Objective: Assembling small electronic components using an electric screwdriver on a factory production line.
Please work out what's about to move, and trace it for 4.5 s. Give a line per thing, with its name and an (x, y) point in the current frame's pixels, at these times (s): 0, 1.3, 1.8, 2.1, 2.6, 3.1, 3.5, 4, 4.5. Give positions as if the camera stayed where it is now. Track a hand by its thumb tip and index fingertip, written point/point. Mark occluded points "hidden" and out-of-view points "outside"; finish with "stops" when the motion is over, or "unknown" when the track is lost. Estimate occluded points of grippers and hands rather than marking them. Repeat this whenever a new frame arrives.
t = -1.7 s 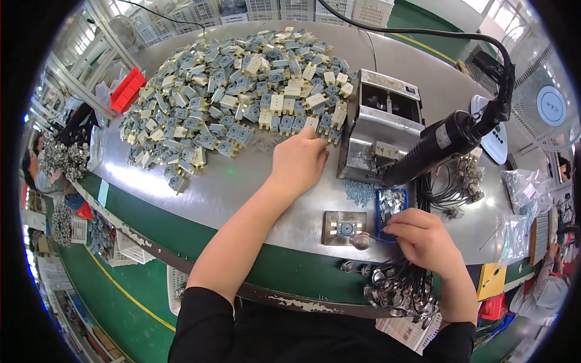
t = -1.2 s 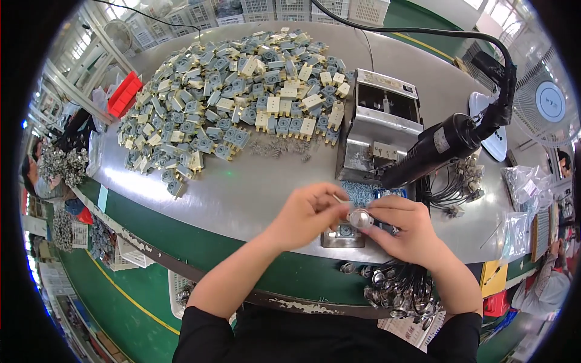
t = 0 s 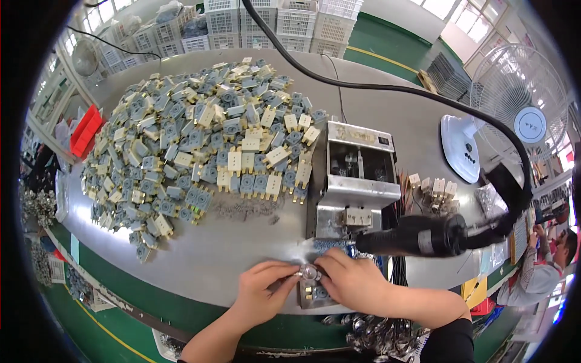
round metal capsule with black lead: (309, 272) (312, 277) (366, 321) (407, 293) (359, 268) (341, 270) (356, 262) (329, 282) (325, 290)
left hand: (298, 279)/(297, 268) (279, 269)/(283, 261) (301, 285)/(312, 275) (316, 290)/(323, 280) (325, 299)/(324, 289) (328, 289)/(323, 261) (324, 294)/(326, 281) (330, 298)/(329, 270) (329, 299)/(322, 285)
right hand: (324, 280)/(321, 263) (326, 288)/(323, 269) (372, 322)/(373, 314) (406, 297)/(402, 295) (373, 287)/(369, 273) (362, 282)/(359, 274) (374, 277)/(372, 267) (356, 286)/(352, 280) (357, 292)/(344, 284)

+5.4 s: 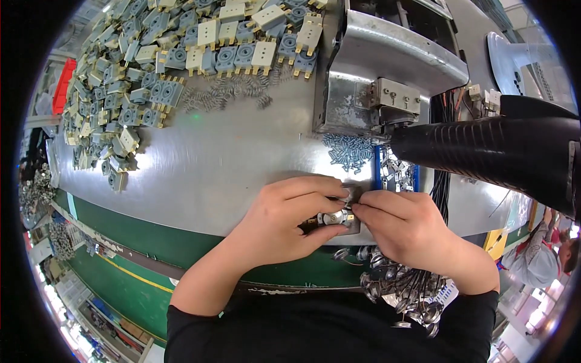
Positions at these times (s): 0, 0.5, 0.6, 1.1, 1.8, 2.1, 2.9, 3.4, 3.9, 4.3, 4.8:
black electric screwdriver: (495, 154) (495, 154) (495, 154) (495, 154) (495, 154) (495, 154) (503, 136) (536, 91) (527, 85) (534, 110) (529, 98)
right hand: (378, 226)/(359, 210) (374, 216)/(363, 206) (377, 212)/(365, 201) (376, 222)/(360, 215) (363, 213)/(357, 203) (358, 212)/(354, 205) (567, 206)/(502, 57) unknown

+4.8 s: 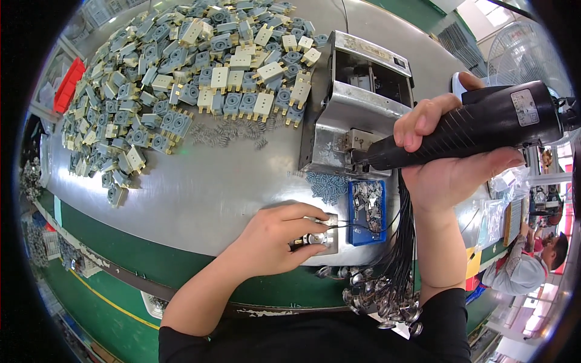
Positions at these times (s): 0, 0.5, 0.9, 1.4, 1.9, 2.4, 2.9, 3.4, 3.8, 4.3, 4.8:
black electric screwdriver: (468, 127) (466, 127) (447, 217) (430, 245) (416, 261) (480, 138) (466, 119) (459, 124) (414, 227) (395, 240) (389, 264)
right hand: (533, 172)/(450, 65) (525, 181)/(434, 70) (519, 270)/(439, 115) (469, 318)/(421, 170) (438, 342)/(397, 236) (539, 209)/(481, 68) (531, 157)/(449, 59) (523, 168)/(436, 70) (494, 323)/(392, 106) (451, 326)/(369, 155) (417, 348)/(350, 225)

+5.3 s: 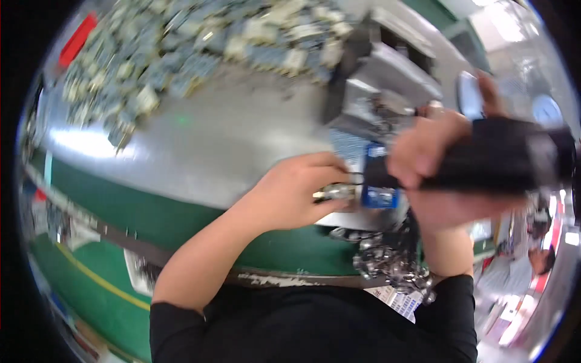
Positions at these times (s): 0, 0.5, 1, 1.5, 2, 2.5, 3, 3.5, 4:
black electric screwdriver: (472, 159) (457, 108) stops
round metal capsule with black lead: (338, 191) (320, 206) (316, 187) (362, 209) hidden hidden hidden hidden hidden
grey and cream switch block: (333, 194) (312, 209) (309, 191) (358, 212) (465, 121) hidden hidden hidden hidden
round metal capsule with black lead: hidden hidden hidden hidden hidden hidden (336, 232) (302, 206) (329, 197)
left hand: (339, 203)/(342, 185) (318, 216)/(320, 203) (306, 193)/(309, 176) (355, 215)/(348, 189) (342, 238)/(361, 215) (348, 255)/(359, 237) (344, 247)/(357, 223) (307, 217)/(311, 193) (331, 211)/(336, 187)
right hand: (532, 218)/(460, 58) (356, 191)/(367, 151) (333, 204)/(335, 186) (371, 209)/(384, 192) (464, 121)/(467, 130) (468, 153)/(474, 151) (456, 193)/(455, 190) (345, 218)/(341, 199) (363, 212)/(366, 204)

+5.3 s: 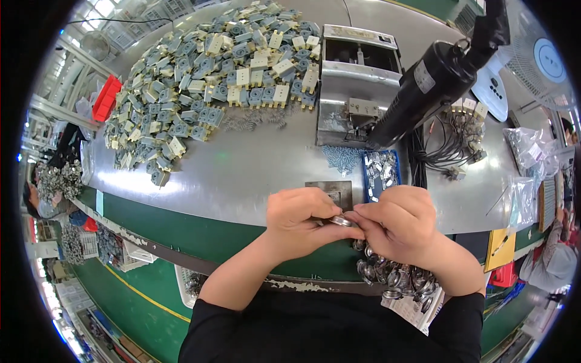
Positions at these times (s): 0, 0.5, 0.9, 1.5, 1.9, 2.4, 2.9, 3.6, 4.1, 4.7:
round metal capsule with black lead: (341, 221) (333, 207) (327, 197) (333, 189) (341, 210) (338, 191) (351, 211) (342, 204) (383, 192) (400, 198)
grey and cream switch block: hidden hidden hidden hidden hidden (158, 178) (158, 178) (194, 204) (244, 202) (319, 198)
left hand: (351, 237)/(335, 214) (317, 195)/(329, 192) (331, 201)/(337, 188) (341, 194)/(343, 182) (340, 208)/(346, 222) (343, 193)/(348, 203) (225, 171)/(209, 156) (205, 209)/(184, 189) (271, 195)/(276, 183) (316, 213)/(322, 191)
right hand: (357, 213)/(361, 212) (359, 209)/(342, 189) (361, 206)/(344, 185) (359, 206)/(340, 184) (364, 209)/(338, 196) (360, 200)/(338, 173) (387, 198)/(385, 178) (396, 186)/(392, 180) (399, 180)/(385, 159) (396, 175)/(387, 159)

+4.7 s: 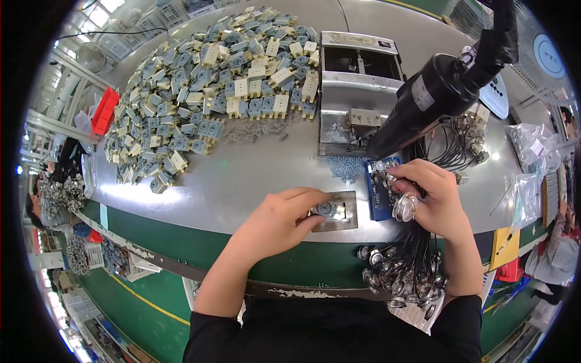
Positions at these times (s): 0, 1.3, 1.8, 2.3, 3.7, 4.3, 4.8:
round metal capsule with black lead: (405, 208) (370, 200) (353, 205) (336, 208) stops
left hand: (323, 225)/(327, 203) (318, 196)/(329, 183) (336, 221)/(338, 201) (336, 217)/(337, 195) (339, 224)/(340, 204) stops
right hand: (400, 185)/(392, 171) (388, 214)/(384, 202) (378, 209)/(378, 197) (364, 207)/(359, 202) (371, 212)/(352, 199) (357, 213)/(347, 208) (353, 207)/(344, 195)

